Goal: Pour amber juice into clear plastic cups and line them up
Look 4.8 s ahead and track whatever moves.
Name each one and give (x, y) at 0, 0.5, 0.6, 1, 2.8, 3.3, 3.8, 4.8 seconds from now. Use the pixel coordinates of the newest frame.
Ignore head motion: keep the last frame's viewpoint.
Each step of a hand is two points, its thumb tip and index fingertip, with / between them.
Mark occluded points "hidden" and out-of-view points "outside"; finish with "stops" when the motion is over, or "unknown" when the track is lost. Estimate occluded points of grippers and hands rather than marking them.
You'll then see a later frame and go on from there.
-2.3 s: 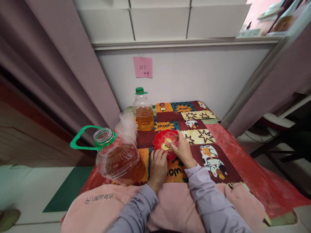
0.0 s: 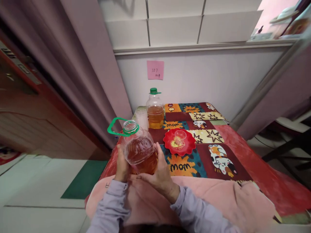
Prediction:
open juice bottle with pink label and green handle: (140, 153) (141, 151) (143, 151) (153, 150) (142, 145) (144, 146) (149, 144) (149, 147)
right hand: (133, 179)/(156, 143) (134, 178)/(154, 142) (138, 178)/(155, 141) (139, 172)/(172, 138) (145, 132)/(152, 127) (154, 133)/(154, 130) (164, 130)/(160, 126) (170, 131)/(167, 127)

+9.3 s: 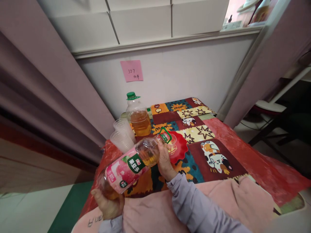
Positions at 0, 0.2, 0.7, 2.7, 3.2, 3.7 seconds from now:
left hand: (90, 187)/(108, 170) (91, 188)/(108, 169) (91, 188)/(108, 168) (100, 180)/(108, 170) unknown

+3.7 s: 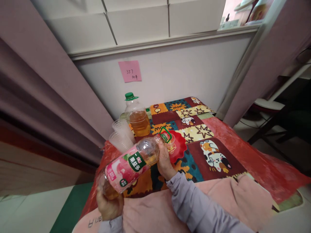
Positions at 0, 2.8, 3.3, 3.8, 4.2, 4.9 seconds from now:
open juice bottle with pink label and green handle: (131, 165) (131, 166) (131, 166) (133, 166) (136, 165) (126, 170)
right hand: (160, 140)/(153, 139) (161, 140)/(153, 139) (160, 140)/(154, 138) (152, 142)/(150, 138) (141, 153)/(146, 142) (119, 172)/(132, 147)

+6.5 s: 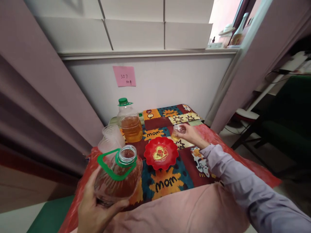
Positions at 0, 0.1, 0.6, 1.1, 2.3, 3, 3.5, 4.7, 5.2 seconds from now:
open juice bottle with pink label and green handle: (119, 179) (119, 179) (119, 181) (121, 179) (107, 191) (109, 190) (113, 185) (119, 180) (122, 179)
clear plastic cup: (178, 133) (187, 127) (194, 122) stops
clear plastic cup: hidden hidden hidden hidden hidden (110, 137) (112, 134) (161, 152) (162, 152)
left hand: (126, 193)/(99, 168) (127, 193)/(99, 168) (125, 194)/(97, 174) (128, 193)/(99, 172) (126, 202)/(77, 194) (125, 204)/(81, 191) (128, 203)/(87, 187) (132, 195)/(93, 178) (136, 193)/(97, 176)
right hand: (175, 134)/(178, 128) (184, 128)/(187, 123) (193, 123)/(199, 118) (190, 121)/(200, 115) (123, 150)/(120, 150) (112, 150)/(114, 153) (118, 136)/(118, 139) (162, 154)/(162, 148) (161, 152)/(166, 139)

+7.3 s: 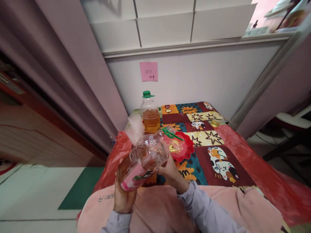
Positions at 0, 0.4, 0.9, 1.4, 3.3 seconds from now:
left hand: (118, 169)/(126, 160) (108, 167)/(123, 157) (110, 161)/(121, 156) (106, 164)/(120, 157) (114, 162)/(123, 155)
right hand: (154, 171)/(160, 137) (160, 163)/(160, 141) (160, 160)/(164, 138) (160, 157)/(163, 140) (163, 152)/(163, 141)

